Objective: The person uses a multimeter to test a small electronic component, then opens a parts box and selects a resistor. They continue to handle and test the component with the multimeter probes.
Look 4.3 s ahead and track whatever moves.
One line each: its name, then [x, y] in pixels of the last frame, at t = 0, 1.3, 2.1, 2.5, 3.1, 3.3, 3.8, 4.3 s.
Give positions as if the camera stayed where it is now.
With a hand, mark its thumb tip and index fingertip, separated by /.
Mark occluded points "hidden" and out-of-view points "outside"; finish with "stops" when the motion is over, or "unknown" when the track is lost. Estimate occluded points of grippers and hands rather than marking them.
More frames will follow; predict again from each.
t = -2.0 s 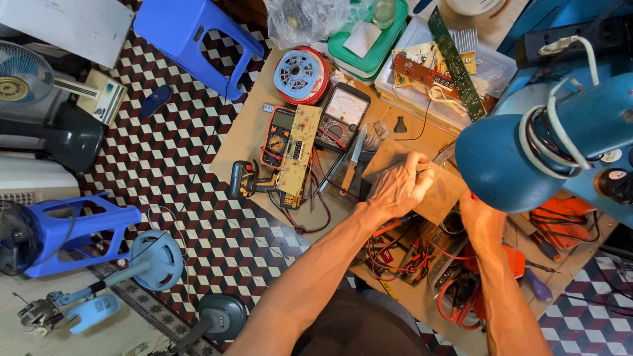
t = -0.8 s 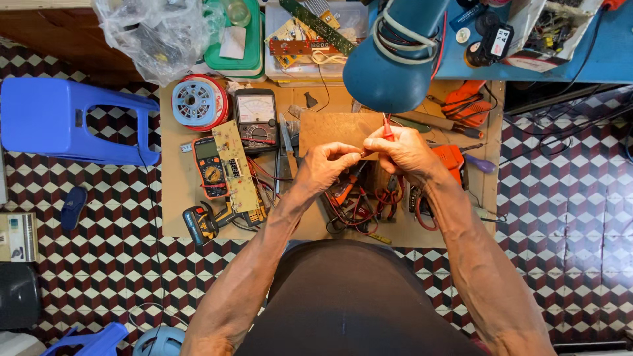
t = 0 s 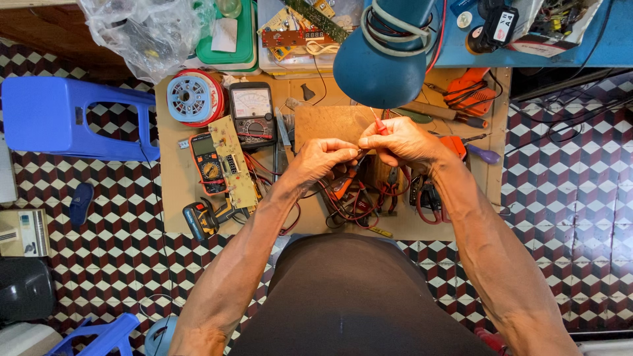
red multimeter probe: [382, 130] [376, 130] [382, 135] [387, 153] [389, 163] [388, 161] [381, 159] [378, 160]
black multimeter probe: hidden hidden hidden [350, 140] [339, 158] [338, 155] [330, 149] [329, 152]
small electronic component: [360, 149] [355, 148] [348, 146] hidden hidden hidden [364, 128] [361, 126]
left hand: [352, 152]/[357, 154] [350, 149]/[353, 152] [345, 147]/[346, 148] [358, 142]/[358, 129] [353, 124]/[361, 124] [354, 126]/[365, 123] [355, 126]/[355, 111] [350, 124]/[353, 112]
right hand: [364, 141]/[364, 145] [357, 137]/[358, 143] [370, 131]/[367, 137] [387, 142]/[381, 136] [386, 138]/[378, 124] [385, 136]/[375, 122] [376, 135]/[365, 126] [373, 134]/[362, 123]

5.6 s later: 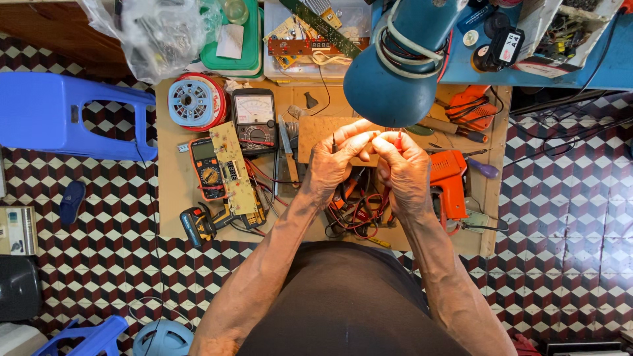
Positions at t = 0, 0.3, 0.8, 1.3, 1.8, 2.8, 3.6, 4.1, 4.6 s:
red multimeter probe: [398, 148] [393, 166] [394, 167] [384, 175] [381, 181] [383, 186] [380, 189] [376, 188] [374, 190]
small electronic component: [377, 134] [374, 141] [373, 142] [364, 145] [362, 148] [358, 158] stops
left hand: [364, 139]/[372, 125] [365, 139]/[376, 137] [363, 138]/[370, 140] [355, 136]/[358, 147] [355, 139]/[358, 145] [358, 145]/[356, 151] stops
right hand: [381, 140]/[377, 143] [382, 145]/[377, 151] [387, 142]/[375, 146] [380, 155]/[375, 141] [376, 158]/[366, 146] [375, 164]/[364, 156] [373, 162]/[363, 155] [370, 162]/[361, 154] [368, 162]/[361, 155]

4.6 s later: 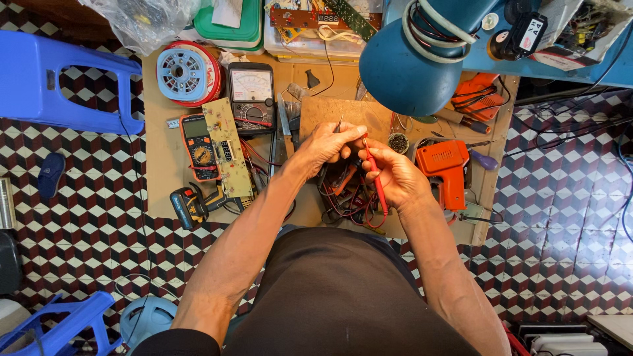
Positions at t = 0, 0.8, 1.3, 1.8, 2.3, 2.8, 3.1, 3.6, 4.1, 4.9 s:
left hand: [362, 127]/[360, 141] [338, 122]/[352, 120] [352, 133]/[354, 129] stops

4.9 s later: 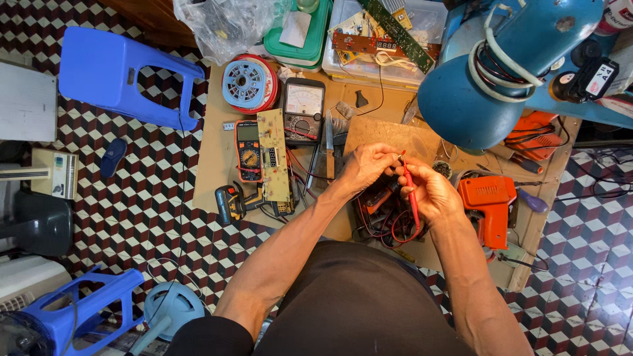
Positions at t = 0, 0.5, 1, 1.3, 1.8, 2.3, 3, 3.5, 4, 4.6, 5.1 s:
black multimeter probe: [373, 164] [373, 164] [366, 162] [368, 156] [368, 155] [367, 154] stops

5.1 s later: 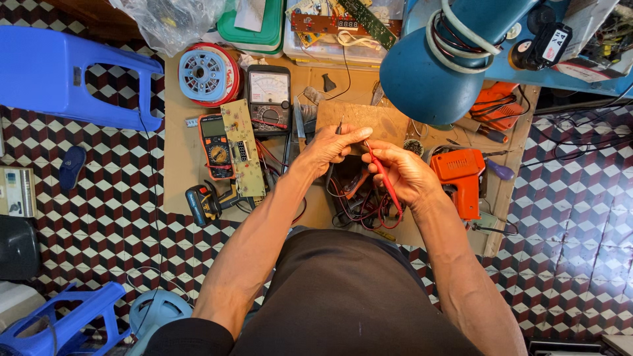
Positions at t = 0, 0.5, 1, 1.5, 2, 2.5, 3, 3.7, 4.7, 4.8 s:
black multimeter probe: [335, 138] [336, 139] [335, 143] [341, 150] stops
left hand: [367, 132]/[363, 139] [369, 132]/[364, 139] [348, 117]/[351, 129] [364, 140]/[364, 133] stops

